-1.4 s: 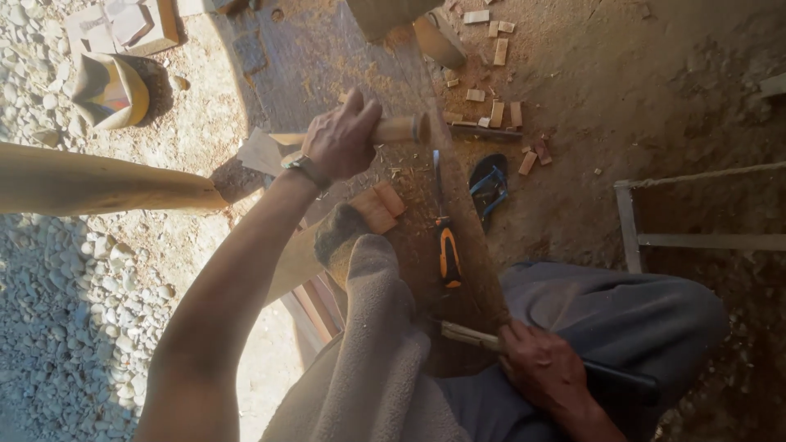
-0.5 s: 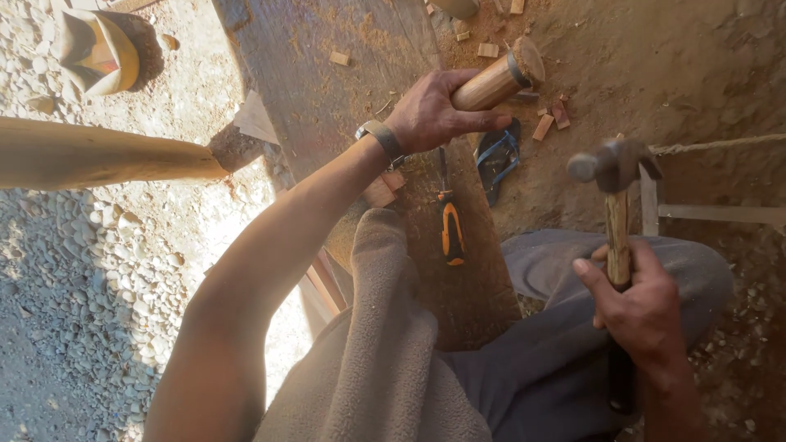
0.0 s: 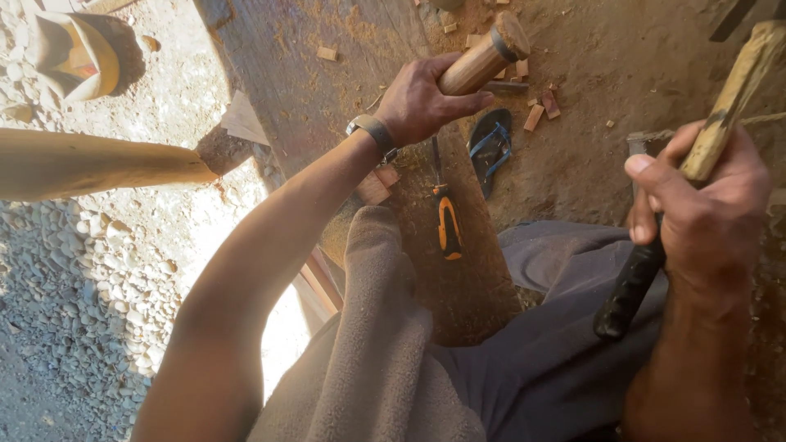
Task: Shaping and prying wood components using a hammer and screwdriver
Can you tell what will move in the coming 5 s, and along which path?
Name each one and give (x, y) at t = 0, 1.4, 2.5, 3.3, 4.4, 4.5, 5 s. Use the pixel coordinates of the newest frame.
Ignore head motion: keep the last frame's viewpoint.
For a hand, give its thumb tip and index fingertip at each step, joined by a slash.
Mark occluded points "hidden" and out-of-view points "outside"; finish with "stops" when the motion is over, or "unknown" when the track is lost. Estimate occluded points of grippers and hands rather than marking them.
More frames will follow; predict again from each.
claw hammer with wooden handle and black grip: (710, 141) (636, 193) (630, 210) (618, 218) (603, 178) (627, 163) (624, 202)
chisel with thick round wooden handle: (457, 80) (468, 86) (475, 103) (469, 109) (475, 105) (472, 102) (463, 90)
left hand: (487, 101)/(480, 65) (503, 109)/(490, 72) (505, 130)/(492, 101) (506, 133)/(491, 98) (507, 123)/(496, 92) (502, 126)/(490, 91) (493, 116)/(477, 91)
right hand: (643, 159)/(667, 161) (594, 214)/(615, 211) (594, 225)/(610, 225) (583, 235)/(599, 231) (591, 193)/(600, 199) (603, 189)/(619, 189) (591, 219)/(607, 218)

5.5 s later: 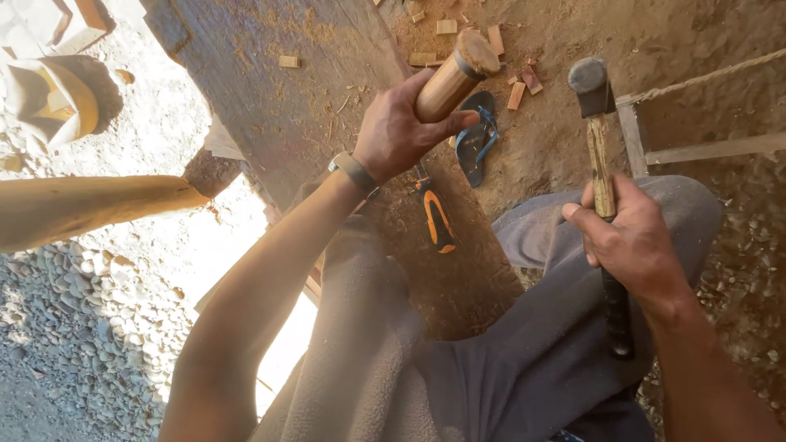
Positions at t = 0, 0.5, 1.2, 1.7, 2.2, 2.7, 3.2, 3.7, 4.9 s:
claw hammer with wooden handle and black grip: (603, 196) (595, 179) (598, 172) (580, 254) (555, 283) (576, 277) (567, 280) (564, 282) (501, 219)
chisel with thick round wooden handle: (435, 102) (447, 109) (426, 126) (218, 201) (210, 198) (323, 194) (388, 158) (391, 158) hidden
left hand: (476, 122)/(451, 87) (485, 131)/(460, 100) (462, 146)/(449, 102) (291, 205)/(247, 188) (276, 164)/(246, 143) (373, 212)/(345, 171) (419, 184)/(419, 133) (426, 179)/(422, 142) (406, 199)/(393, 190)
right hand: (569, 213)/(587, 212) (562, 202)/(577, 200) (577, 197)/(597, 201) (548, 273)/(568, 278) (533, 293)/(545, 287) (547, 287)/(561, 293) (537, 291)/(551, 296) (536, 292)/(550, 300) (528, 253)/(525, 217)

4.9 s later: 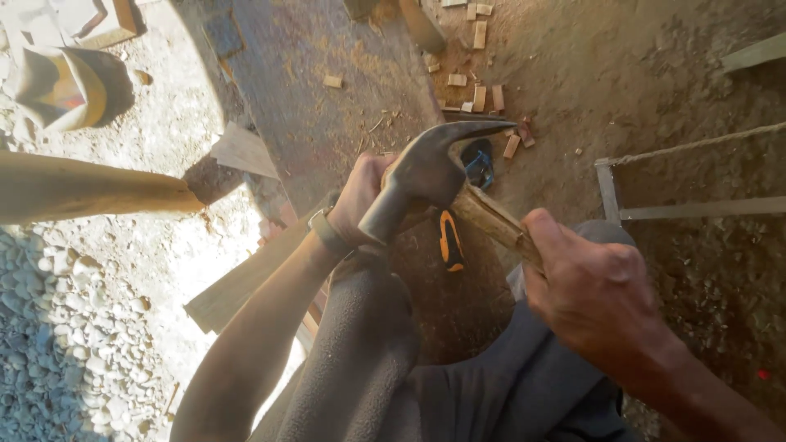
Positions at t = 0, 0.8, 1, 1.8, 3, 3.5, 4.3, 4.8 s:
claw hammer with wooden handle and black grip: (510, 233) (471, 246) (474, 232) (514, 239) (521, 227) (517, 225) (515, 213) (469, 228)
left hand: (429, 208)/(418, 198) (410, 213)/(401, 200) (422, 217)/(413, 195) (427, 202)/(426, 164) (441, 200)/(430, 178) (439, 203)/(433, 182) (420, 199)/(420, 171) (383, 191)/(380, 181)
right hand: (531, 265)/(532, 232) (514, 248)/(503, 227) (510, 239)/(506, 225) (539, 260)/(535, 232) (538, 249)/(538, 219) (533, 249)/(533, 221) (536, 236)/(533, 216) (509, 226)/(504, 221)

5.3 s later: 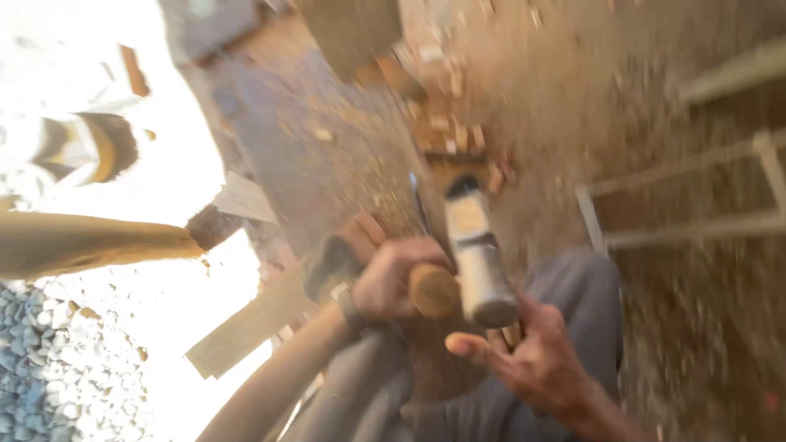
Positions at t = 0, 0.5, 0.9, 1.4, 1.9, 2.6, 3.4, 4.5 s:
claw hammer with wooden handle and black grip: (504, 329) (477, 231) (456, 244) (476, 240) (481, 246) (478, 259) (581, 296) (554, 346)
chisel with thick round wooden handle: (426, 285) (433, 270) (420, 281) (423, 271) (426, 264) (422, 276) (427, 237) (390, 209)
left hand: (442, 301)/(448, 266) (384, 295)/(398, 249) (275, 301)/(264, 281) (256, 301)/(259, 299) (243, 295)/(236, 317) (358, 283)/(358, 236) (448, 263)/(443, 221) (420, 225)/(416, 205)
right hand: (459, 343)/(470, 299) (451, 276)/(449, 255) (433, 274)/(425, 262) (452, 265)/(443, 247) (454, 262)/(449, 245) (455, 279)/(448, 263) (533, 325)/(544, 303) (522, 353)/(527, 343)

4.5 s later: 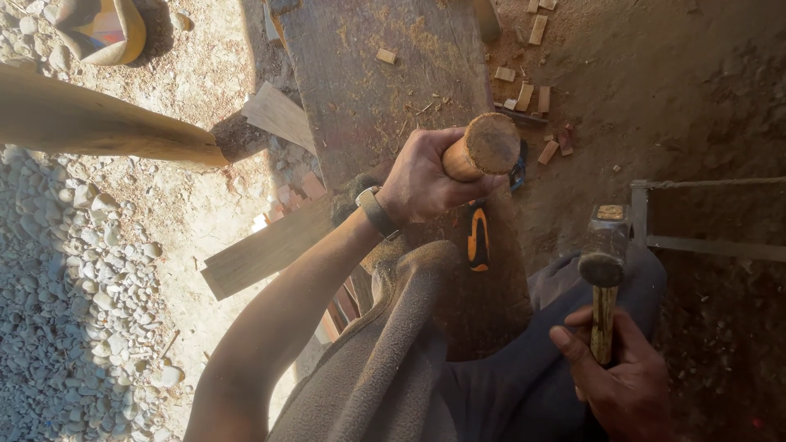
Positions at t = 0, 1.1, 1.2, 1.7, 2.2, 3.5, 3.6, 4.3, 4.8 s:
claw hammer with wooden handle and black grip: (602, 338) (572, 252) (585, 254) (591, 252) (517, 256) (554, 236) (560, 238) (521, 244) (527, 249)
chisel with thick round wooden handle: (462, 160) (451, 172) (447, 167) (431, 171) hidden (448, 145) (446, 144) hidden hidden
left hand: (495, 184)/(493, 160) (479, 210)/(483, 177) (474, 208)/(476, 177) (466, 200)/(457, 188) (445, 196)/(441, 190) (479, 199)/(469, 180) (475, 195)/(462, 182) (453, 196)/(444, 188) (448, 195)/(474, 153)
right hand: (565, 339)/(570, 329) (566, 277)/(578, 250) (578, 276)/(586, 257) (588, 266)/(606, 253) (562, 268)/(560, 248) (572, 264)/(576, 233) (571, 263)/(576, 239) (563, 251)/(566, 235) (565, 259)/(569, 243)

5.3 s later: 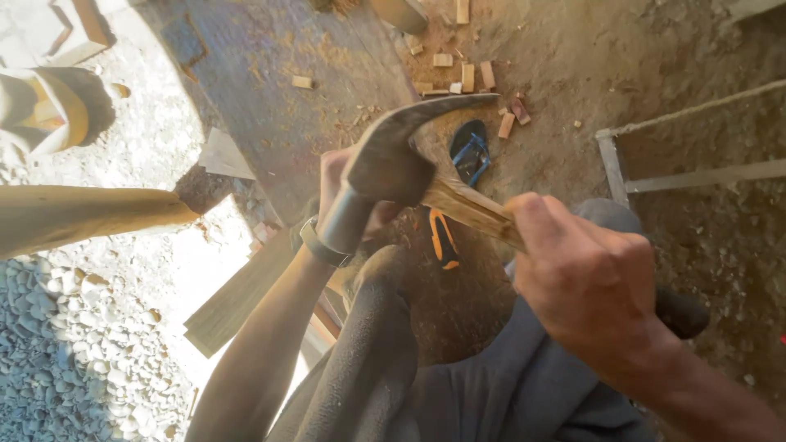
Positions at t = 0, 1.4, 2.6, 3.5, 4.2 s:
claw hammer with wooden handle and black grip: (494, 219) (492, 186) (453, 222) (479, 191) (489, 194)
left hand: (400, 202)/(391, 176) (403, 189)/(399, 166) (366, 175)/(378, 126) (389, 179)/(377, 164) (397, 182)/(370, 171)
right hand: (537, 236)/(522, 212) (515, 202)/(521, 192) (494, 215)/(485, 208) (507, 212)/(495, 181) (509, 210)/(503, 186)

